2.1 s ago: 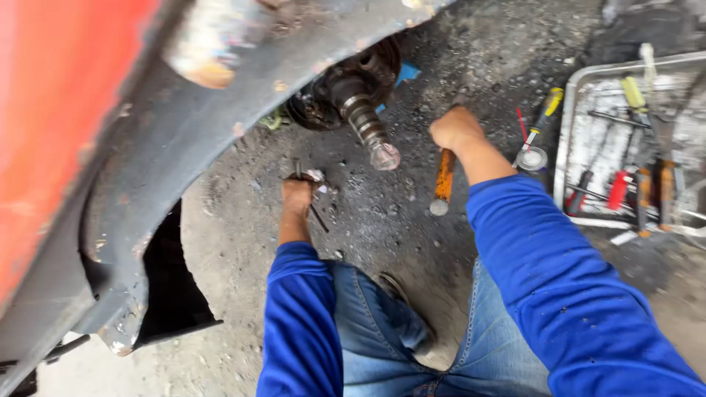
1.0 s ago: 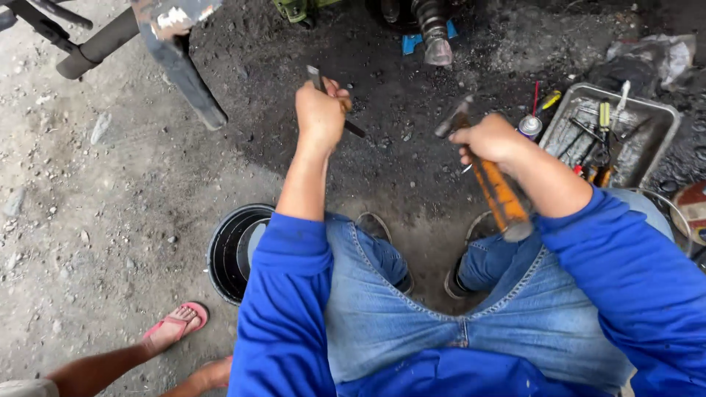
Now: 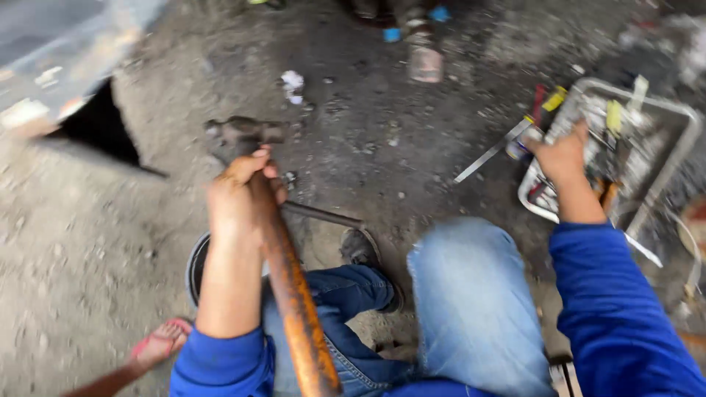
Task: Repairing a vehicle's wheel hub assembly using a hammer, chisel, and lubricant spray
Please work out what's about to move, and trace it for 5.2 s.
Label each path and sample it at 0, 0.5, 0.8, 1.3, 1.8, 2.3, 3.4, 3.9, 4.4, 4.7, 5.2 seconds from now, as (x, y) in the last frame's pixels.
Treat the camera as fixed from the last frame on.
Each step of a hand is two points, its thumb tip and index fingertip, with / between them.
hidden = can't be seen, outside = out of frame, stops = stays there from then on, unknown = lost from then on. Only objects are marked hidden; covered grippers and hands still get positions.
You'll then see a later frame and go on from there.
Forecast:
ball-peen hammer with orange wooden handle: (278, 248) (304, 244) (329, 229) (326, 234) (310, 244) (307, 244) (314, 246) (314, 247) (318, 228) (315, 223) (311, 232)
dark steel chisel: (289, 205) (297, 202) (316, 192) (311, 199) (289, 203) (291, 203) (298, 202) (298, 204) (306, 202) (306, 205) (301, 206)
lubricant spray can with red straw: (523, 143) (508, 147) (565, 123) (395, 73) (382, 65) (380, 66) (378, 65) (375, 64) (373, 68) (375, 54) (376, 51)
left hand: (262, 157)/(265, 155) (270, 155)/(274, 151) (282, 141)/(282, 146) (278, 147)/(273, 147) (280, 157)/(275, 154) (278, 159)/(278, 156) (287, 160)/(284, 153) (286, 163)/(282, 155) (296, 159)/(293, 153) (300, 160)/(293, 154) (292, 162)/(286, 158)
right hand: (523, 140)/(562, 110) (513, 146)/(529, 137) (604, 96)/(602, 92) (396, 62)/(402, 7) (372, 28)/outside (374, 33)/(391, 3) (370, 30)/(387, 2) (369, 34)/(388, 3) (356, 51)/(367, 16) (363, 49)/(370, 18) (363, 45)/(372, 16)

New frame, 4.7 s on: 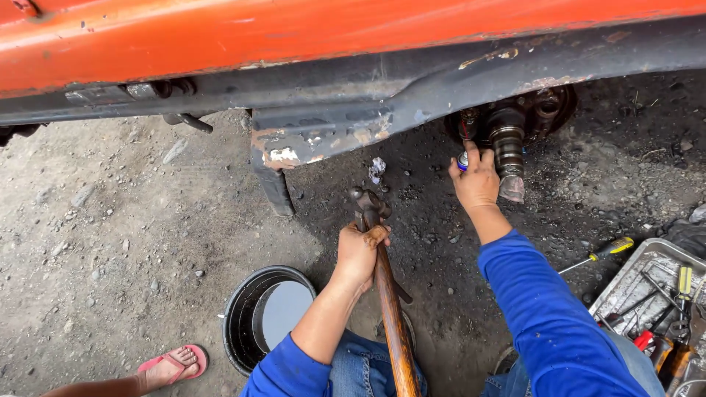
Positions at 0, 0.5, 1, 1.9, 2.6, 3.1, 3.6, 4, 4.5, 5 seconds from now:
ball-peen hammer with orange wooden handle: (386, 287) (380, 293) (379, 296) (383, 298) (384, 299) (393, 290) (399, 264) (339, 271) (323, 310) (381, 293)
dark steel chisel: (383, 268) (377, 268) (375, 267) (376, 262) (379, 262) (363, 258) (348, 255) (336, 253) (334, 280) (382, 263)
lubricant spray can with red straw: (463, 167) (464, 164) (464, 164) (462, 175) (461, 171) (455, 187) (559, 251) (650, 309) (643, 285) (649, 281)
left hand: (391, 230)/(384, 224) (383, 230)/(377, 225) (382, 230)/(376, 226) (380, 227)/(376, 223) (387, 228)/(381, 223) (391, 219)/(389, 217) (391, 203)/(384, 203) (331, 217)/(329, 216) (335, 242)/(337, 245) (391, 216)/(389, 216)
right hand: (454, 161)/(467, 141) (455, 157)/(468, 139) (455, 157)/(468, 139) (460, 154)/(481, 137) (459, 149)/(478, 133) (444, 170)/(465, 144) unknown

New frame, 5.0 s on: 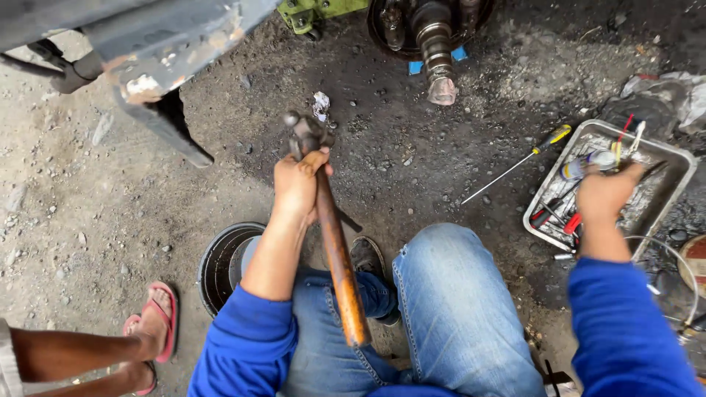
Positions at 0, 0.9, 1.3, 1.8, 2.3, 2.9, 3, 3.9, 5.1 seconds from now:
ball-peen hammer with orange wooden handle: (332, 229) (394, 218) (390, 224) (395, 221) (402, 216) (412, 161) (417, 168) (413, 173) (392, 178)
dark steel chisel: (328, 201) (346, 141) (343, 143) (329, 182) (307, 135) (336, 126) (338, 121) (360, 72) (367, 55)
left hand: (327, 150)/(326, 150) (362, 143)/(356, 146) (358, 144)/(356, 149) (354, 167)/(356, 176) (333, 98)/(328, 130) (347, 103)/(341, 109) (352, 89)/(347, 97) (374, 63)/(370, 75) (378, 54)/(377, 59)
right hand: (592, 166)/(617, 160) (371, 201)/(376, 196) (366, 211)/(370, 202) (374, 209)/(377, 204) (384, 204)/(386, 198) (396, 153)/(402, 149) (401, 150)/(403, 152) (405, 142)/(404, 150) (383, 153)/(381, 159)

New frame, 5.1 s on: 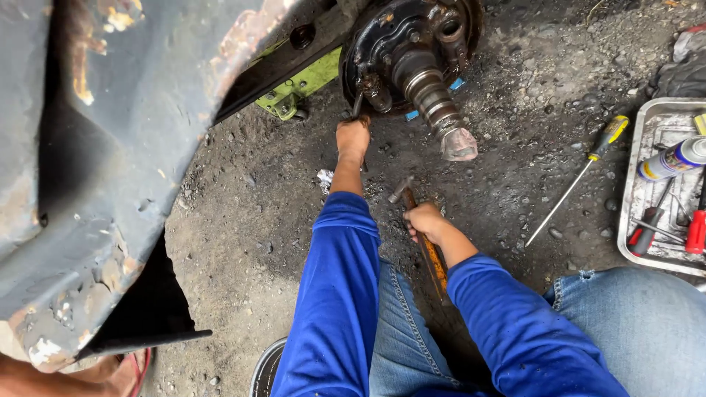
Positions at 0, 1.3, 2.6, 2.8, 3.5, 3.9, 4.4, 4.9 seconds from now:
ball-peen hammer with orange wooden handle: (425, 237) (419, 234) (403, 230) (406, 234) (403, 234) (405, 236) (405, 220) (402, 253)
dark steel chisel: (357, 127) (360, 122) (360, 124) (360, 126) (360, 129) (360, 130) (358, 111) (360, 130)
left hand: (367, 122)/(368, 126) (365, 122)/(366, 128) (366, 118)/(362, 119) (365, 116)/(361, 118) stops
right hand: (406, 214)/(406, 220) (401, 222)/(403, 227) (385, 216)/(387, 215) (387, 219)/(389, 218) (384, 219)/(387, 218) (386, 222)/(390, 219) (383, 222)/(386, 226) (386, 240)/(387, 242)

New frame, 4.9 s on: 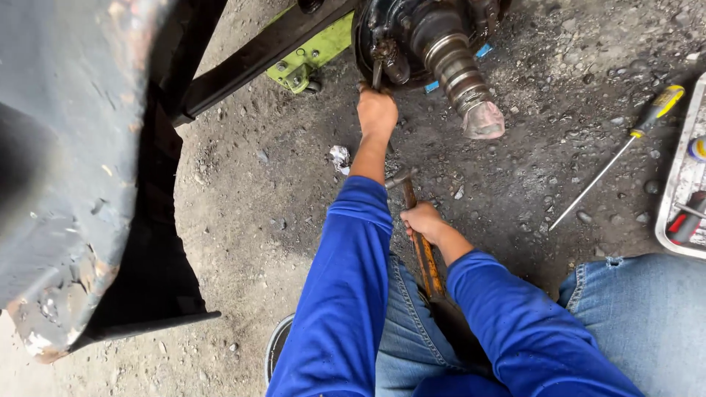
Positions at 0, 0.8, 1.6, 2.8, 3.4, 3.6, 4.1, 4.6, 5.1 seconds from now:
ball-peen hammer with orange wooden handle: (419, 232) (428, 243) (424, 240) (406, 237) (416, 242) stops
right hand: (402, 219)/(404, 220) (410, 229)/(412, 229) (407, 226)/(408, 229) (390, 229)/(391, 233) (398, 229)/(401, 228) (397, 226)/(399, 225) (398, 229)/(399, 230) (395, 227)/(397, 230) (400, 228)/(402, 232)

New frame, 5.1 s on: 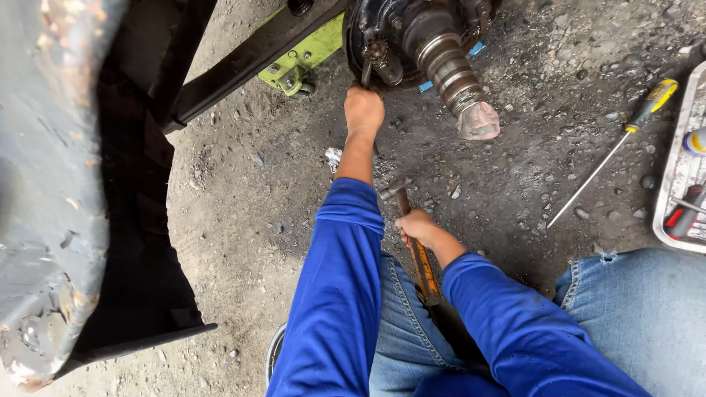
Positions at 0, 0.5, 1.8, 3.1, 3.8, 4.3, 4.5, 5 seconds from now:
ball-peen hammer with orange wooden handle: (414, 238) (400, 216) (416, 237) (417, 246) (403, 225) (403, 215) (417, 241) (418, 243)
right hand: (397, 225)/(399, 229) (381, 205)/(385, 204) (399, 224)/(401, 228) (397, 227)/(399, 232) (387, 212)/(388, 211) (391, 209)/(393, 218) (401, 224)/(403, 229) (401, 229)/(401, 231)

